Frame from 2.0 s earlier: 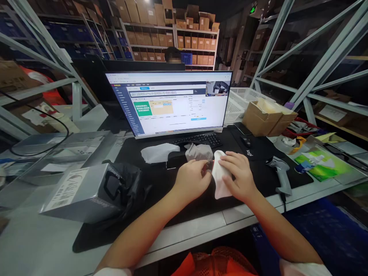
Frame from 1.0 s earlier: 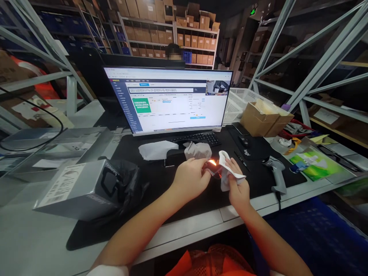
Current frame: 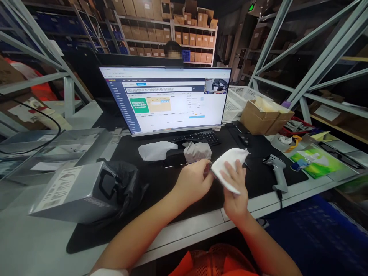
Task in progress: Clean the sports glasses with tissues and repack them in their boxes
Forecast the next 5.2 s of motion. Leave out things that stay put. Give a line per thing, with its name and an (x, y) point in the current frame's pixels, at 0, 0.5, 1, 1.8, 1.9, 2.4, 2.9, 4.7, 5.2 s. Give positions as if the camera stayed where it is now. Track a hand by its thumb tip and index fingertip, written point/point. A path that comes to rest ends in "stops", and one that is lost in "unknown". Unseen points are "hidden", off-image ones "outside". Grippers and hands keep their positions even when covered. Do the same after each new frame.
pink sports glasses with red lens: (210, 169) (212, 170) (212, 172) (218, 172) (219, 172) (227, 175) (218, 174) (225, 172) (226, 174)
light grey cleaning cloth: (228, 167) (226, 170) (226, 170) (232, 174) (233, 174) (246, 173) (229, 166) (249, 172) (245, 172)
left hand: (210, 173)/(212, 168) (209, 173)/(211, 170) (210, 175)/(211, 174) (212, 177)/(214, 173) (215, 180)/(216, 169) (229, 196)/(222, 165) (226, 185)/(219, 167) (225, 193)/(218, 161) (232, 196)/(223, 164)
right hand: (226, 185)/(218, 172) (224, 185)/(218, 173) (221, 184)/(213, 172) (231, 175)/(222, 166) (236, 174)/(227, 165) (255, 171)/(241, 164) (229, 178)/(223, 164) (258, 169)/(242, 159) (261, 160)/(248, 160)

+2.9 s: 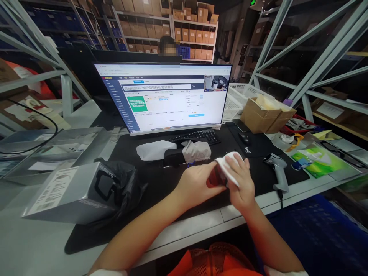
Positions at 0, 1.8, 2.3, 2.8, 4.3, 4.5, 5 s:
pink sports glasses with red lens: (217, 175) (224, 173) (226, 174) (224, 177) (215, 178) (213, 179) (208, 180)
light grey cleaning cloth: (229, 167) (249, 173) (245, 172) (241, 169) (223, 172) (221, 165) (218, 172)
left hand: (225, 187)/(218, 168) (224, 195)/(217, 162) (231, 198)/(222, 165) (230, 194)/(223, 167) (223, 184)/(211, 180) (225, 184)/(211, 180) (223, 184)/(209, 181)
right hand: (229, 179)/(222, 165) (258, 170)/(242, 160) (261, 160)/(248, 160) (252, 159)/(236, 155) (226, 185)/(213, 175) (226, 184)/(213, 175) (225, 188)/(210, 181)

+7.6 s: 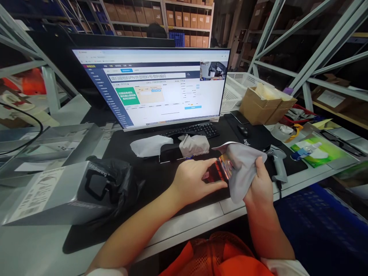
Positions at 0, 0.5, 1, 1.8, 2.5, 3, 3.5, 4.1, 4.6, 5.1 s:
pink sports glasses with red lens: (219, 170) (209, 176) (213, 170) (210, 173) (208, 175) (215, 173) (218, 171) (217, 170) (204, 178) (207, 166)
light grey cleaning cloth: (241, 166) (213, 165) (220, 156) (212, 163) (216, 165) (226, 161) (234, 158) (232, 158) (214, 169) (218, 161)
left hand: (228, 185)/(218, 161) (224, 180)/(212, 174) (226, 182)/(211, 166) (221, 174)/(213, 167) (224, 179)/(213, 172) (228, 188)/(218, 165) (230, 191)/(217, 162) (229, 190)/(219, 162) (224, 181)/(212, 173) (221, 174)/(205, 169)
right hand: (259, 155)/(240, 152) (215, 169)/(211, 163) (221, 169)/(210, 165) (215, 179)/(206, 176) (219, 178)/(209, 175) (231, 167)/(218, 170) (240, 163)/(228, 159) (236, 162)/(226, 158) (218, 182)/(206, 178) (227, 176)/(214, 171)

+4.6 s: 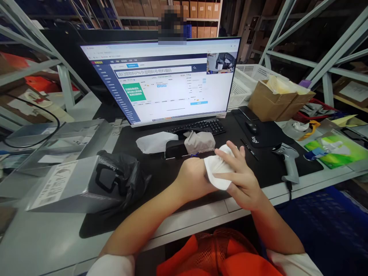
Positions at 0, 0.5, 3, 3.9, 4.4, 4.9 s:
pink sports glasses with red lens: (208, 176) (212, 164) (220, 169) (225, 163) (223, 159) (209, 155)
light grey cleaning cloth: (219, 167) (223, 159) (245, 153) (240, 156) (239, 153) (225, 148)
left hand: (230, 180)/(216, 171) (227, 173)/(210, 166) (225, 187)/(218, 162) (217, 168)/(220, 157) (216, 166)/(217, 152) (211, 159)/(210, 150)
right hand: (223, 180)/(210, 176) (232, 174)/(219, 169) (249, 136)/(235, 137) (249, 138)/(241, 150) (248, 148)/(236, 152) (224, 162)/(218, 160)

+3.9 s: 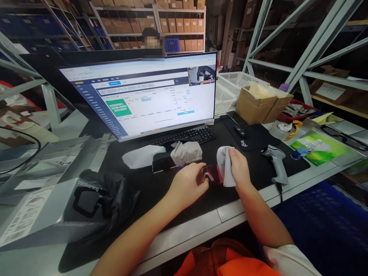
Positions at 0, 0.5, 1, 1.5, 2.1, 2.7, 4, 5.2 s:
pink sports glasses with red lens: (212, 173) (209, 169) (195, 166) (197, 162) (194, 164) (198, 164) (202, 170) (206, 162)
light grey cleaning cloth: (226, 164) (224, 161) (212, 158) (213, 161) (210, 162) (215, 162) (211, 161) (228, 154)
left hand: (205, 179)/(207, 167) (203, 176)/(203, 163) (197, 170)/(196, 161) (193, 168)/(193, 163) (193, 168)/(193, 163) (193, 168)/(194, 162) (199, 175)/(197, 153) (193, 167)/(191, 151)
right hand: (231, 146)/(226, 157) (230, 157)/(221, 161) (211, 173)/(203, 171) (215, 168)/(209, 165) (210, 172)/(202, 169) (216, 160)/(211, 158) (212, 167)/(205, 165) (237, 143)/(234, 144)

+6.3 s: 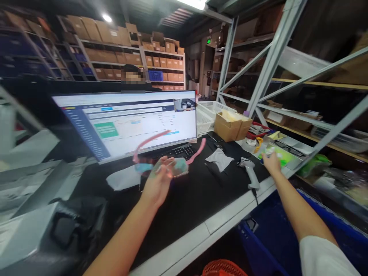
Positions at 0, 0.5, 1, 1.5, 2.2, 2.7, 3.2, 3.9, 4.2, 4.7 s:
pink sports glasses with red lens: (167, 161) (172, 188) (180, 199) (182, 199) (175, 198) (171, 198) (168, 198) (175, 207) (179, 202) (176, 202)
small spray bottle with blue label: (268, 153) (243, 181) (212, 206) (196, 200) (273, 155) (266, 163) stops
white tissue: (251, 142) (251, 142) (251, 142) (251, 142) (251, 142) (251, 142) (250, 138) (180, 191) (180, 194) (197, 170)
left hand: (165, 164)/(166, 158) (168, 193)/(163, 183) (176, 203)/(172, 199) (179, 206)/(175, 200) (171, 203)/(166, 199) (168, 200)/(163, 197) (164, 201)/(159, 198) (167, 206)/(175, 198) (171, 203)/(173, 197) (169, 204)/(169, 197)
right hand: (270, 146)/(274, 143) (236, 183)/(242, 163) (206, 207)/(201, 184) (198, 204)/(185, 197) (268, 154)/(277, 150) (265, 151)/(275, 146) (246, 135)/(249, 134) (182, 183)/(190, 185) (185, 192)/(172, 191) (197, 166)/(195, 166)

